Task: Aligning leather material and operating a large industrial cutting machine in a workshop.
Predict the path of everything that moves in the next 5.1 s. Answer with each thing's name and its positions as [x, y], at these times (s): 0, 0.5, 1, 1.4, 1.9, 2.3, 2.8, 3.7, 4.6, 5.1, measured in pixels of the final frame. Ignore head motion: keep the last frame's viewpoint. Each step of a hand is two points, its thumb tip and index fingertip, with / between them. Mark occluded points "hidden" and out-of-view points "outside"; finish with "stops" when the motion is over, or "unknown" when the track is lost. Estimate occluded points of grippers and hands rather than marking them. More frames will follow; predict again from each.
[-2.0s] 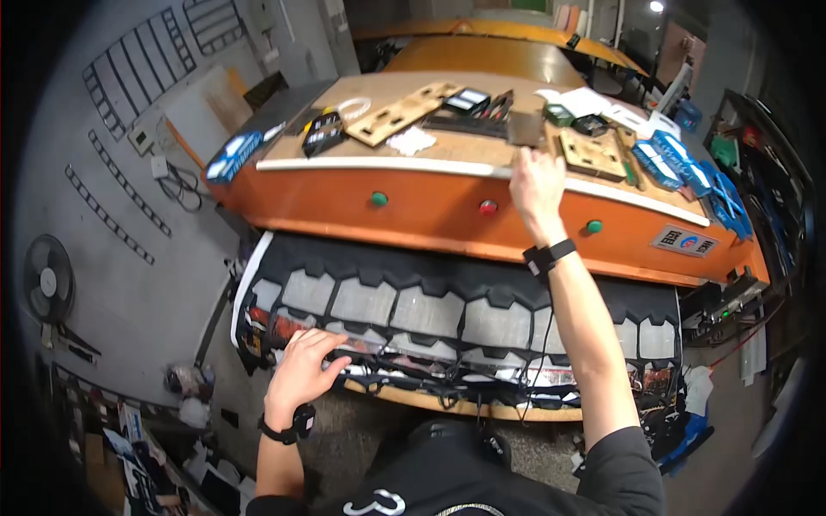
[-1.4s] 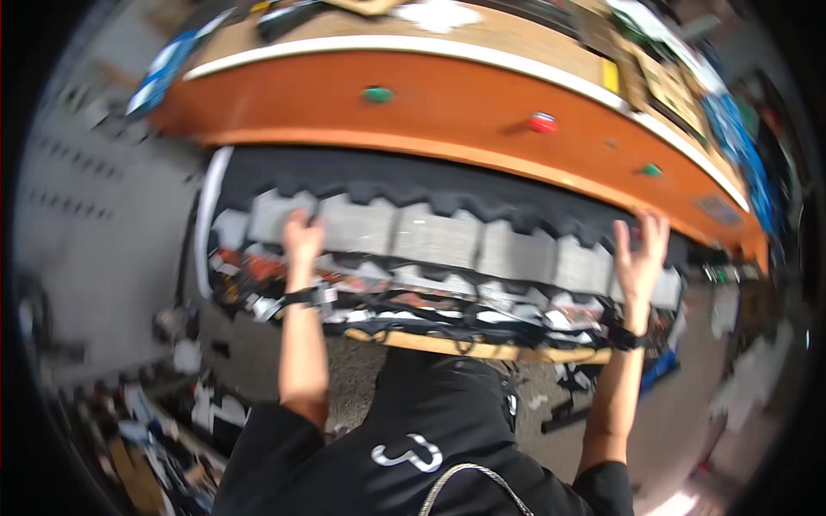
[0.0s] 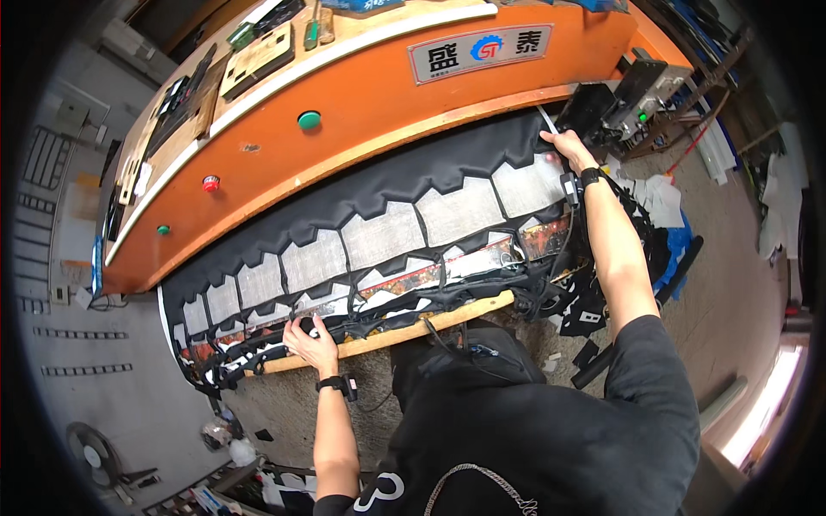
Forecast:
black leather sheet with cut-outs: [355, 187] [353, 192] [346, 196] [343, 201] [331, 209] [329, 207] [318, 207] [317, 213] [311, 215] [296, 212]
left hand: [316, 319]/[298, 320] [314, 319]/[299, 321] [315, 317]/[299, 321] [316, 318]/[301, 322] [318, 318]/[302, 322] [322, 318]/[303, 322] [322, 318]/[302, 322] [318, 218]/[329, 211] [290, 248]/[306, 239] [244, 286]/[259, 275]
right hand: [540, 136]/[549, 147] [548, 132]/[555, 143] [473, 175]/[469, 175] [470, 163]/[471, 169] [464, 157]/[467, 156] [455, 148]/[450, 148] [413, 164]/[405, 170] [424, 152]/[414, 161] [321, 221]/[323, 229] [310, 195]/[311, 197]

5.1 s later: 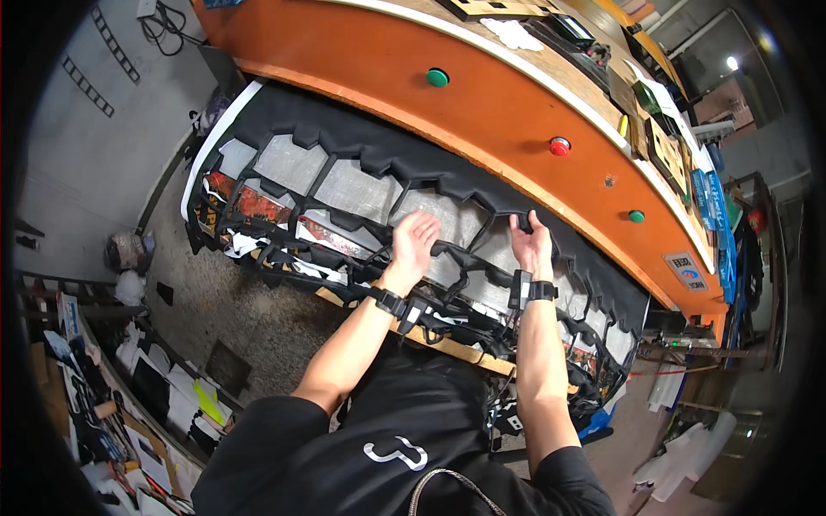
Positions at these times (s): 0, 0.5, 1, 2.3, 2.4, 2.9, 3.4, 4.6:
black leather sheet with cut-outs: [445, 174] [433, 168] [417, 163] [421, 169] [420, 170] [440, 177] [491, 207] [478, 205]
left hand: [414, 212]/[428, 213] [422, 159]/[432, 157] [343, 166]/[356, 175] [312, 208]/[286, 193] [312, 214]/[286, 198] [300, 201]/[294, 200] [255, 219]/[246, 205] [288, 161]/[272, 158]
right hand: [534, 212]/[529, 212] [533, 213]/[524, 213] [543, 214]/[531, 209] [541, 266]/[533, 265] [547, 273]/[539, 272] [566, 328]/[562, 326] [534, 350]/[543, 347] [615, 312]/[612, 322]

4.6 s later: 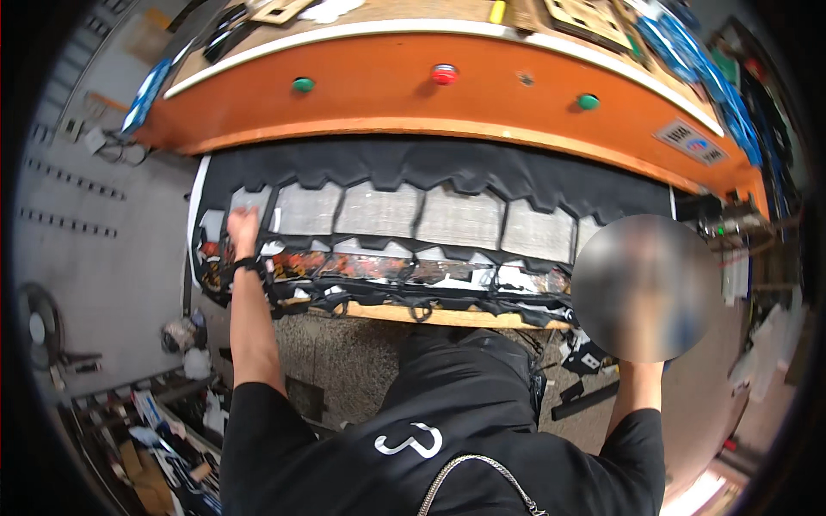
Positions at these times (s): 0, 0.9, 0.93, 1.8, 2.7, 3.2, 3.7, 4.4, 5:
black leather sheet with cut-outs: [426, 168] [384, 163] [382, 163] [414, 192] [471, 197] [449, 202] [390, 201] [372, 197] [374, 192]
left hand: [255, 207]/[243, 211] [278, 172]/[280, 179] [279, 173]/[280, 180] [270, 216]/[269, 221] [272, 224]/[269, 235] [264, 268]/[260, 260] [379, 285]/[374, 274] [423, 295]/[414, 278] [357, 271]/[343, 263]
right hand: [637, 218]/[638, 230] [638, 217]/[631, 219] [637, 217]/[630, 219] [635, 259]/[632, 262] [632, 259]/[628, 267] [628, 286]/[645, 278] [604, 261]/[620, 246] [548, 296]/[554, 296] [546, 284]/[556, 289]

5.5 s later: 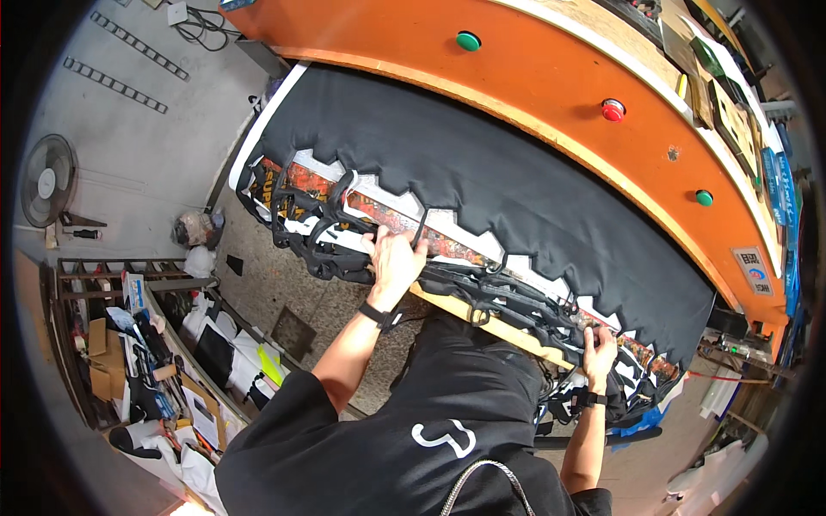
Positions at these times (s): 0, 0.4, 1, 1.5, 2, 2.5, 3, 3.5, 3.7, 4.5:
black leather sheet with cut-outs: [497, 193] [493, 190] [497, 187] [538, 219] [578, 233] [564, 219] [531, 209] stops
left hand: [425, 246]/[411, 242] [387, 210]/[369, 205] [348, 211]/[331, 184] [341, 199]/[329, 187] [316, 145]/[311, 152] [306, 140]/[311, 141] [320, 151]/[319, 135] [326, 137]/[323, 125] [324, 139]/[322, 124] [325, 128]/[325, 132]
right hand: [588, 330]/[593, 339] [588, 329]/[592, 338] [587, 330]/[592, 338] [582, 333]/[587, 336] [653, 344]/[652, 344] [651, 332]/[647, 339] [578, 310]/[588, 310] [585, 295]/[584, 304] [592, 293]/[591, 299] [592, 290]/[589, 296]

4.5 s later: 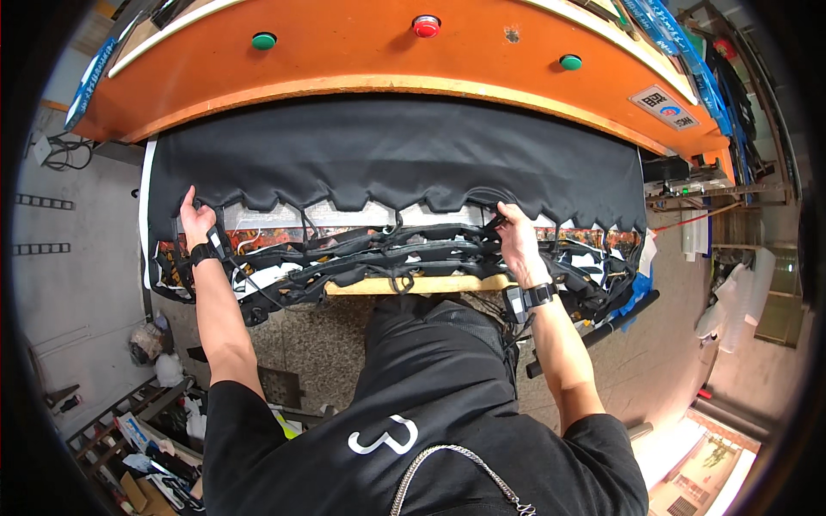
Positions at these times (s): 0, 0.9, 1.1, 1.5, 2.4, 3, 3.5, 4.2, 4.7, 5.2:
black leather sheet with cut-outs: [400, 157] [449, 165] [431, 162] [425, 161] [343, 153] [341, 146] [346, 146] [334, 146] [333, 147] [465, 158]
left hand: [194, 187]/[196, 191] [203, 206]/[195, 187] [203, 210]/[198, 189] [203, 200]/[201, 194] [193, 192]/[197, 189] [194, 188]/[195, 188] [196, 188]/[195, 189] [196, 184]/[197, 185] [194, 184]/[196, 195] [188, 187]/[196, 191]
right hand: [501, 203]/[503, 211] [479, 240]/[484, 237] [533, 216]/[533, 221] [527, 207]/[525, 214] [548, 194]/[540, 190] [547, 193]/[539, 190] [548, 192]/[543, 188] [547, 181]/[545, 183] [546, 188]/[548, 196] [531, 202]/[532, 210]

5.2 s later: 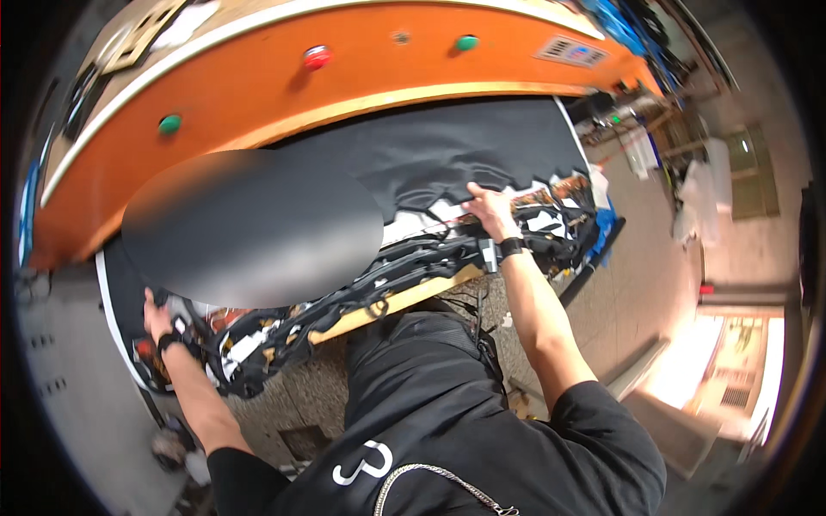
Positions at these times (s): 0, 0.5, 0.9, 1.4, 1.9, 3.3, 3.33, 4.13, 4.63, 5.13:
black leather sheet with cut-outs: [394, 168] [359, 176] [389, 165] [395, 167] [359, 180] [377, 162] [373, 160] [322, 181] stops
left hand: [148, 287]/[156, 287] [141, 283]/[148, 287] [193, 265]/[169, 264] [385, 175]/[355, 157] [436, 167]/[409, 147] [508, 179]/[497, 152] [508, 179]/[495, 153] [224, 199]/[202, 205] unknown
right hand: [470, 186]/[474, 193] [489, 198]/[488, 203] [572, 166]/[577, 168] [557, 140]/[565, 150] [556, 128]/[556, 137] [540, 165]/[548, 142] [539, 164]/[547, 142] [558, 205]/[565, 195] [578, 268]/[582, 268] [566, 320]/[569, 325]

